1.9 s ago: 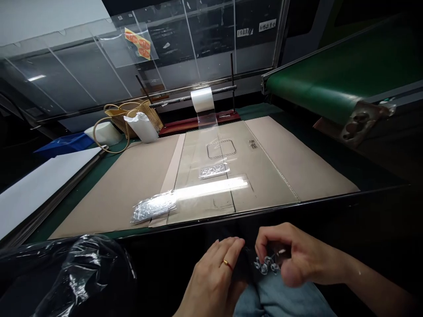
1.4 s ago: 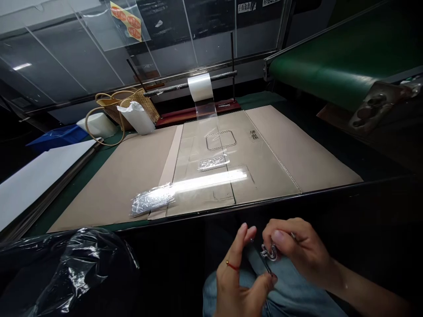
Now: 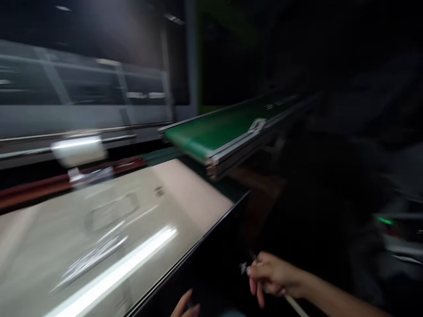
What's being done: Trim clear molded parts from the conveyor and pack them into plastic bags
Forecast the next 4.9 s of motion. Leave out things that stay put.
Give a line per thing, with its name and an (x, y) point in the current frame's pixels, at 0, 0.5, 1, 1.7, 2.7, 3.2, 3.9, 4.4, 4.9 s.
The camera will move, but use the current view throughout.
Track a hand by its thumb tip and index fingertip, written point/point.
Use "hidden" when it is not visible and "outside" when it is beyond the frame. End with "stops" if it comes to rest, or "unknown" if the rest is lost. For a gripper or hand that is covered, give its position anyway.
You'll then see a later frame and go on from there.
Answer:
white-handled trimming knife: (293, 304) outside (237, 275) (203, 292) (190, 298) (187, 301) outside outside (193, 290)
right hand: (249, 270)/(259, 291) outside outside outside outside outside outside outside outside

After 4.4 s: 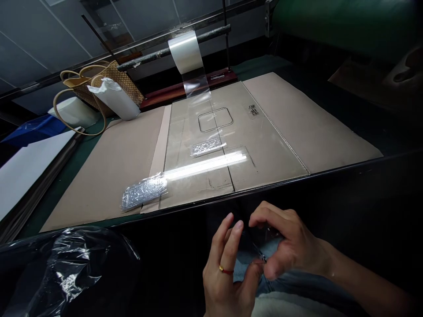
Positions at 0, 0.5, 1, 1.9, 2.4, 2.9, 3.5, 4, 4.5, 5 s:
white-handled trimming knife: (287, 225) (296, 209) (278, 238) (312, 216) (314, 215) (349, 247) (248, 156) (239, 161) (241, 162) (257, 164)
clear molded plastic part: (254, 244) (257, 249) (254, 245) (292, 193) (292, 200) (328, 254) (209, 173) (207, 176) (208, 175) (203, 179)
roll of clear plastic film: (186, 52) (186, 52) (186, 52) (181, 48) (177, 45) (178, 43) (169, 52) (166, 58) stops
left hand: (249, 256)/(241, 229) (246, 259)/(243, 231) (257, 261)/(244, 225) (211, 147)/(208, 150) (210, 203)/(219, 192) (214, 210)/(220, 198) (207, 217)/(217, 202) (206, 217)/(216, 204) (205, 217)/(216, 203) (203, 216)/(213, 200)
right hand: (266, 284)/(252, 231) (262, 285)/(274, 247) (270, 277)/(240, 229) (337, 196)/(286, 170) (338, 191)/(281, 181) unknown

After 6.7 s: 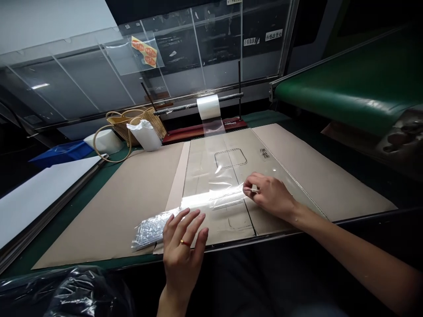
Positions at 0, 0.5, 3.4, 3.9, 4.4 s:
white-handled trimming knife: (255, 190) (266, 189) hidden hidden hidden
air hose with red nozzle: hidden hidden hidden (391, 270) outside
left hand: (203, 228)/(206, 216) (224, 203)/(227, 196) unknown
right hand: (250, 190)/(249, 194) (256, 189)/(260, 184) unknown

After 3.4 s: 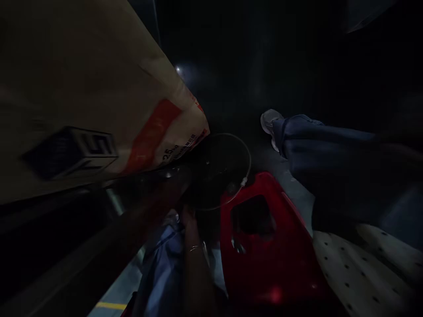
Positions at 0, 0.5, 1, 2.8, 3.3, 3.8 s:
air hose with red nozzle: hidden (221, 304) outside hidden hidden hidden

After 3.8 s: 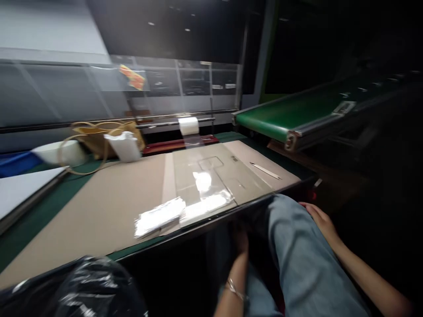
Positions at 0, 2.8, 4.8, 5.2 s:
stack of film-wrapped clear parts: (159, 217) outside outside outside
left hand: (246, 221)/(242, 217) outside outside outside
right hand: (305, 205)/(300, 205) outside/(38, 309) outside/(48, 305) outside/(48, 305)

